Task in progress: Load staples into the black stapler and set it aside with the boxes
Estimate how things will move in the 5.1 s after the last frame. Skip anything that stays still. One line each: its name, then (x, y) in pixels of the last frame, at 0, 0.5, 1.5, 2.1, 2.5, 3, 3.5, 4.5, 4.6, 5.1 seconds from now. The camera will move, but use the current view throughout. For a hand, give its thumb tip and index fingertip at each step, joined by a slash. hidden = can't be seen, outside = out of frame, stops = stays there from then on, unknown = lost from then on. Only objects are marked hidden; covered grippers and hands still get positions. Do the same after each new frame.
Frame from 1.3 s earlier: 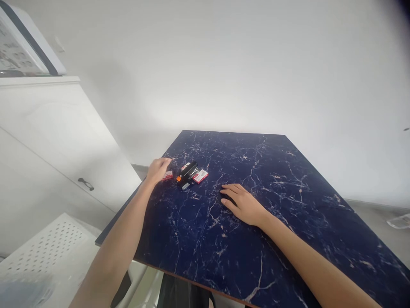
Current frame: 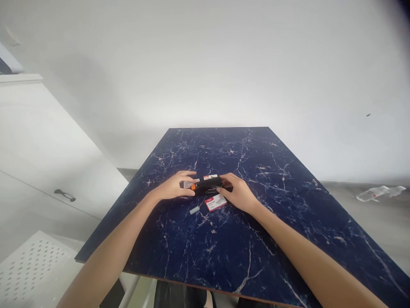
black stapler with orange button: (208, 185) (210, 184) (215, 181) (215, 181) (213, 182) (210, 184) (210, 184) (211, 182) stops
silver strip of staples: (195, 210) (195, 210) hidden (215, 194) (230, 177) (227, 184) (227, 186) (212, 194) (213, 193) (226, 178)
left hand: (195, 194)/(199, 184) (194, 187)/(200, 182) (203, 205)/(196, 210) (214, 196)/(214, 182) (199, 181)/(198, 183) (195, 177)/(197, 168) (196, 178)/(198, 168) (212, 199)/(214, 196) (212, 199)/(215, 194) (205, 190)/(207, 187)
right hand: (221, 189)/(217, 181) (223, 189)/(221, 185) (238, 180)/(243, 183) (221, 200)/(213, 199) (234, 181)/(231, 179) (232, 187)/(230, 185) (232, 187)/(229, 186) (221, 196)/(216, 200) (222, 196)/(216, 200) (232, 181)/(226, 180)

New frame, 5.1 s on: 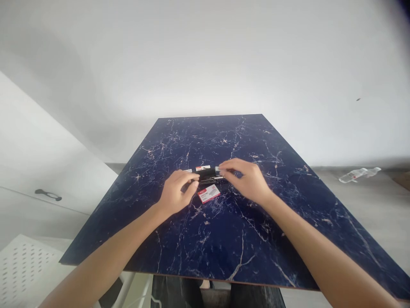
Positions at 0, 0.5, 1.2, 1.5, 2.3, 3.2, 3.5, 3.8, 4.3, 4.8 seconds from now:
black stapler with orange button: (206, 175) (203, 176) (202, 176) (203, 175) (205, 175) (204, 177) (200, 176) (201, 177) (197, 177) (205, 173)
silver strip of staples: (218, 169) (218, 176) (220, 176) (221, 169) (220, 172) (216, 176) (218, 177) hidden hidden hidden
left hand: (196, 183)/(198, 180) (189, 174)/(192, 173) (189, 175)/(193, 173) (189, 175)/(193, 173) (192, 177)/(195, 174) (191, 177)/(196, 175) (189, 185)/(192, 174) (191, 184)/(193, 174) (192, 185)/(193, 172) (204, 186)/(202, 170)
right hand: (224, 172)/(217, 171) (224, 177)/(220, 177) (224, 177)/(220, 177) (226, 171)/(222, 171) (224, 173)/(219, 169) (222, 178)/(218, 178) (225, 179)/(228, 180) (221, 184)/(217, 170) (216, 189)/(209, 167) (217, 180)/(220, 189)

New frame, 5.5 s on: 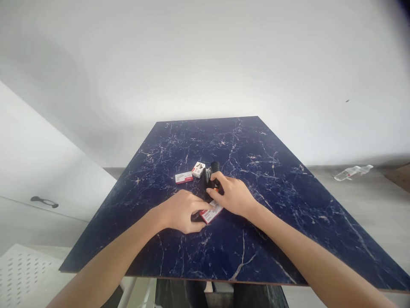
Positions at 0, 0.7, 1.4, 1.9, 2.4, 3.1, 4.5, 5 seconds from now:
black stapler with orange button: (213, 174) (216, 174) (213, 176) (213, 176) (213, 175) (212, 174) (213, 176) (245, 162)
red and white staple box: (211, 211) (204, 201) (204, 195) (204, 195) (204, 195) (204, 195) (205, 202) (240, 180)
red and white staple box: (184, 177) (184, 177) (184, 182) (184, 185) (203, 190) (204, 188) (204, 188) (237, 172)
small white printed box: (199, 169) (199, 169) (199, 169) (199, 169) (199, 169) (199, 168) (202, 174) (236, 161)
left hand: (202, 223)/(213, 217) (206, 216)/(205, 199) (196, 186)/(200, 172) (186, 193)/(192, 178) (201, 202)/(207, 182) (201, 188)/(203, 172) (205, 204)/(204, 174) (242, 186)/(233, 154)
right hand: (211, 188)/(212, 181) (218, 188)/(219, 168) (214, 189)/(213, 178) (212, 188)/(213, 176) (213, 188)/(213, 177) (212, 188)/(213, 177) (214, 189)/(213, 168) (246, 173)/(247, 155)

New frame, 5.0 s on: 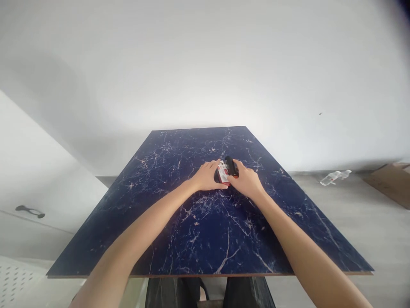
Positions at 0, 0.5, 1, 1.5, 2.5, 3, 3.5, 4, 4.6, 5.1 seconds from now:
black stapler with orange button: (231, 166) (269, 156) (268, 155) (267, 153) (266, 152) (266, 151) (268, 149) (263, 151) (188, 159) (156, 173)
red and white staple box: (225, 181) (191, 180) (162, 179) (137, 178) stops
red and white staple box: (224, 175) (261, 162) (261, 161) (257, 161) (257, 160) (258, 159) (256, 156) (256, 157) (181, 166) (141, 178)
small white printed box: (222, 165) (259, 155) (255, 155) (253, 154) (253, 155) (254, 154) (254, 152) (251, 154) (181, 160) (152, 167)
left hand: (228, 187)/(221, 159) (267, 174)/(258, 150) (248, 176)/(251, 165) (170, 175)/(172, 170) (179, 181)/(182, 176) (179, 181)/(182, 177) (180, 181)/(182, 177) (180, 182)/(182, 178) (169, 173)/(171, 165) (147, 183)/(153, 170)
right hand: (232, 176)/(232, 160) (264, 165)/(274, 155) (257, 166)/(273, 151) (261, 159)/(276, 150) (256, 160)/(259, 155) (256, 162)/(260, 156) (254, 159)/(253, 154) (255, 161)/(264, 147) (179, 167)/(186, 156) (170, 168)/(162, 162)

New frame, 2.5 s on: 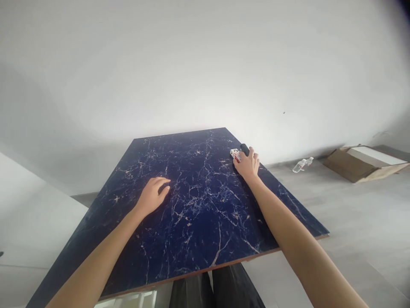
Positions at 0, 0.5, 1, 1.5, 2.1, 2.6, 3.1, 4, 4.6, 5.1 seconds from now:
black stapler with orange button: (245, 150) (245, 149) (246, 146) (242, 148) (175, 163) (143, 182) stops
red and white staple box: (238, 157) (239, 156) (237, 154) (237, 155) (169, 171) (127, 189) (123, 184) stops
small white printed box: (234, 153) (235, 152) (235, 150) (233, 152) (168, 166) (138, 176) stops
left hand: (169, 186)/(171, 181) (168, 186)/(171, 182) (169, 186)/(171, 181) (169, 187)/(171, 183) (157, 180)/(158, 171) (134, 193)/(139, 179) (131, 186)/(135, 181) (130, 184)/(134, 181) (137, 188)/(136, 181) (136, 188)/(136, 182)
right hand: (237, 158)/(240, 153) (237, 159)/(240, 153) (236, 156)/(235, 153) (237, 158)/(243, 145) (167, 173)/(172, 161) (158, 175)/(149, 170) (158, 177)/(150, 174) (161, 176)/(155, 174) (165, 175)/(157, 175) (167, 168)/(163, 165)

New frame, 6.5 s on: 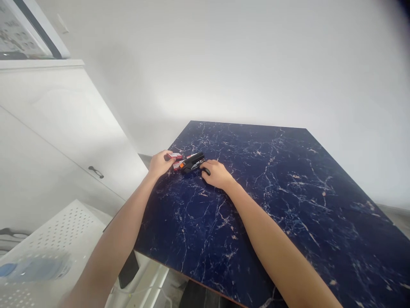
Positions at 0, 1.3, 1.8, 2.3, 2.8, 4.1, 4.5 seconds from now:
black stapler with orange button: (192, 163) (195, 156) (193, 159) (192, 160) (192, 158) (241, 186) (241, 188)
red and white staple box: (174, 156) (195, 169) (196, 169) (196, 169) (197, 170) (239, 202) (239, 202)
silver strip of staples: hidden (206, 165) (206, 164) (206, 162) hidden (250, 205) (250, 205)
left hand: (174, 158)/(173, 154) (196, 179)/(198, 160) (197, 177)/(194, 150) (197, 175)/(194, 150) (193, 167)/(193, 155) (224, 185)/(229, 184) (225, 185)/(230, 184)
right hand: (205, 171)/(200, 169) (210, 168)/(206, 166) (211, 166)/(206, 163) (210, 166)/(206, 162) (214, 163)/(210, 161) (257, 196)/(258, 195) (276, 197)/(275, 197)

